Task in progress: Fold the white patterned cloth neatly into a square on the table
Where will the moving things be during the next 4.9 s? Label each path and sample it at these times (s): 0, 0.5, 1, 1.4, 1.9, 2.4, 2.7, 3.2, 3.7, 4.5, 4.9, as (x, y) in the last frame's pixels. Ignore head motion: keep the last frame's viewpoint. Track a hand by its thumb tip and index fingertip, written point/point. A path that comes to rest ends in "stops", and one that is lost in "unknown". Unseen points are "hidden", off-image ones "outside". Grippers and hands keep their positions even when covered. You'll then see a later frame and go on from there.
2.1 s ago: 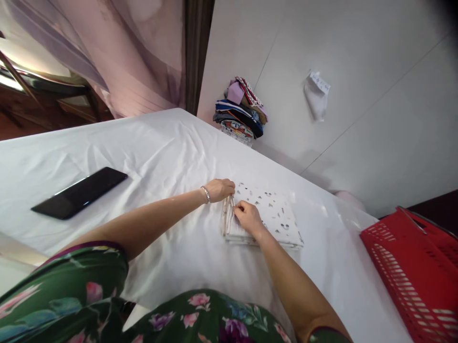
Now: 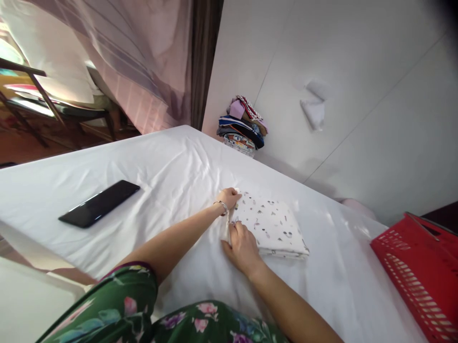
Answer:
right hand: (225, 240)/(229, 230) (226, 240)/(228, 228) (226, 239)/(229, 225) (224, 239)/(228, 225) (260, 238)/(260, 222) (296, 227)/(293, 221) (313, 237)/(308, 237) (306, 243)/(306, 251) (307, 249)/(305, 252) (306, 258)/(302, 255) (307, 255)/(301, 253)

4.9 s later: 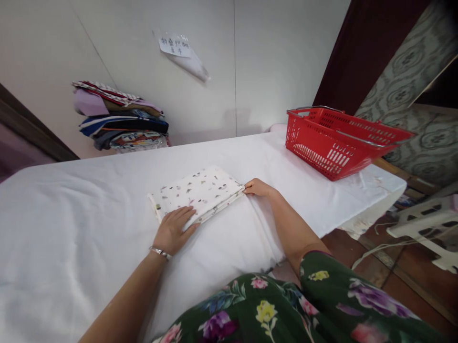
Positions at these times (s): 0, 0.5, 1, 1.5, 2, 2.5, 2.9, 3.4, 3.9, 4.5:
white patterned cloth: (198, 194) (197, 194) (196, 194) (197, 194) (198, 195) (196, 199) (197, 201) (195, 204) (198, 200) (199, 199)
left hand: (196, 224)/(195, 212) (196, 225)/(195, 212) (196, 225)/(195, 213) (196, 226)/(196, 213) (197, 227)/(197, 213) (192, 228)/(191, 218) (174, 236)/(180, 229) (163, 251)/(165, 240) (171, 239)/(176, 229) (185, 238)/(182, 251)
right hand: (245, 192)/(242, 194) (246, 190)/(243, 191) (246, 196)/(246, 195) (246, 191)/(247, 193) (245, 190)/(247, 192) (238, 193)/(232, 187) (236, 194)/(233, 195) (229, 204)/(223, 199) (207, 223)/(199, 211) (182, 221)/(180, 218)

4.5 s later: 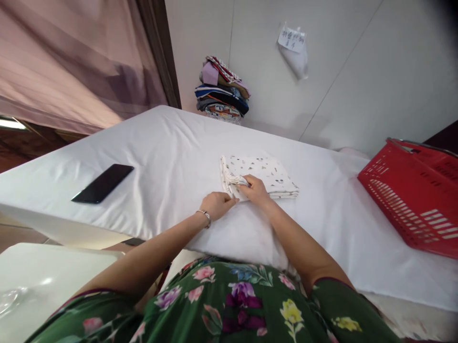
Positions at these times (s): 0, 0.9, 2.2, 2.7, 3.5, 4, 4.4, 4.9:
left hand: (236, 198)/(228, 206) (231, 180)/(226, 186) unknown
right hand: (239, 185)/(238, 182) (244, 180)/(242, 176) (246, 179)/(243, 176) (245, 181)/(240, 177) (245, 190)/(235, 182) (244, 184)/(240, 175) (248, 180)/(246, 172) (247, 180)/(245, 174)

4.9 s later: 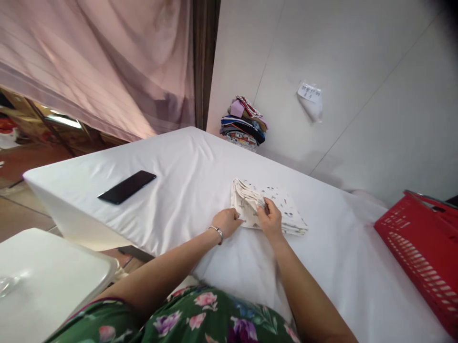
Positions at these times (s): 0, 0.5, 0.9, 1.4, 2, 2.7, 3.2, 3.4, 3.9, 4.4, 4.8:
left hand: (242, 221)/(237, 222) (245, 212)/(241, 211) (244, 213)/(242, 207) (245, 214)/(242, 206) (250, 216)/(246, 216) (247, 216)/(242, 221) (244, 218)/(240, 221) (245, 217)/(241, 220) (245, 223)/(242, 219) (242, 220)/(241, 212) (236, 212)/(227, 218)
right hand: (259, 208)/(258, 201) (254, 213)/(251, 205) (253, 213)/(250, 207) (253, 211)/(252, 207) (251, 212)/(249, 204) (251, 216)/(248, 216) (251, 218)/(248, 214) (248, 223)/(246, 214) (249, 220)/(246, 217) (249, 220)/(248, 213) (257, 207)/(257, 205)

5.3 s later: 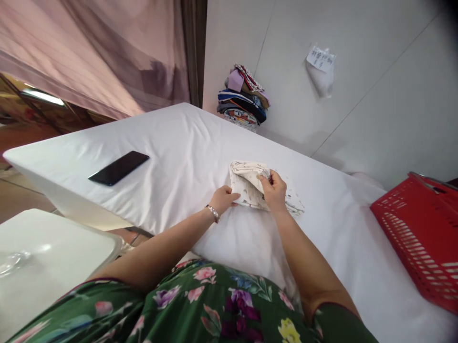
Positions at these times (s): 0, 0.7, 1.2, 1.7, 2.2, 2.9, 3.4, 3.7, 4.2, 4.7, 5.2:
white patterned cloth: (263, 187) (262, 189) (260, 188) (257, 190) (256, 189) (269, 181) (287, 127) (263, 168) (261, 173) stops
left hand: (240, 195)/(232, 195) (237, 199)/(230, 185) (233, 198)/(223, 189) (231, 198)/(220, 189) (229, 193)/(219, 185) (235, 162)/(229, 156) (253, 115)/(250, 115) (240, 165)/(232, 162) (236, 168)/(232, 159) (250, 172)/(246, 163) (257, 163)/(252, 154)
right hand: (259, 178)/(260, 177) (241, 198)/(239, 191) (243, 215)/(240, 199) (318, 214)/(312, 215) (292, 201)/(289, 211) (323, 182)/(321, 178) (329, 145)/(327, 141) (289, 186)/(289, 183) (289, 192)/(289, 190) (268, 184)/(271, 177) (272, 168)/(276, 163)

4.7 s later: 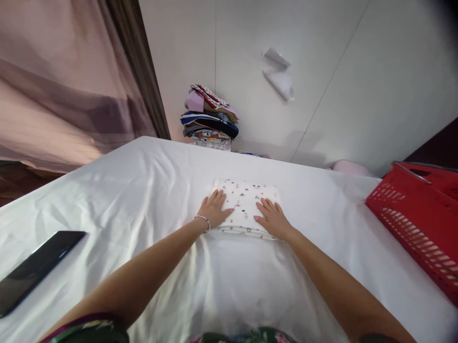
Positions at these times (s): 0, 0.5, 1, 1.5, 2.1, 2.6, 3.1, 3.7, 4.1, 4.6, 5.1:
white patterned cloth: (243, 209) (243, 209) (243, 209) (246, 208) (245, 208) (246, 206) (243, 209) (245, 212) (247, 214) (248, 219) (246, 212)
left hand: (232, 210)/(225, 197) (238, 195)/(230, 183) (233, 205)/(231, 192) (234, 226)/(235, 219) (232, 228)/(235, 225) (243, 234)/(246, 222) (241, 242)/(247, 221) (213, 211)/(209, 206) (213, 214)/(207, 207) (215, 217)/(212, 210) (213, 216)/(211, 211)
right hand: (256, 218)/(257, 205) (256, 194)/(260, 185) (260, 214)/(260, 202) (261, 231)/(257, 224) (259, 233)/(256, 231) (258, 233)/(253, 231) (262, 230)/(264, 215) (278, 213)/(284, 203) (276, 211)/(278, 209) (272, 210)/(277, 196) (221, 197)/(225, 187)

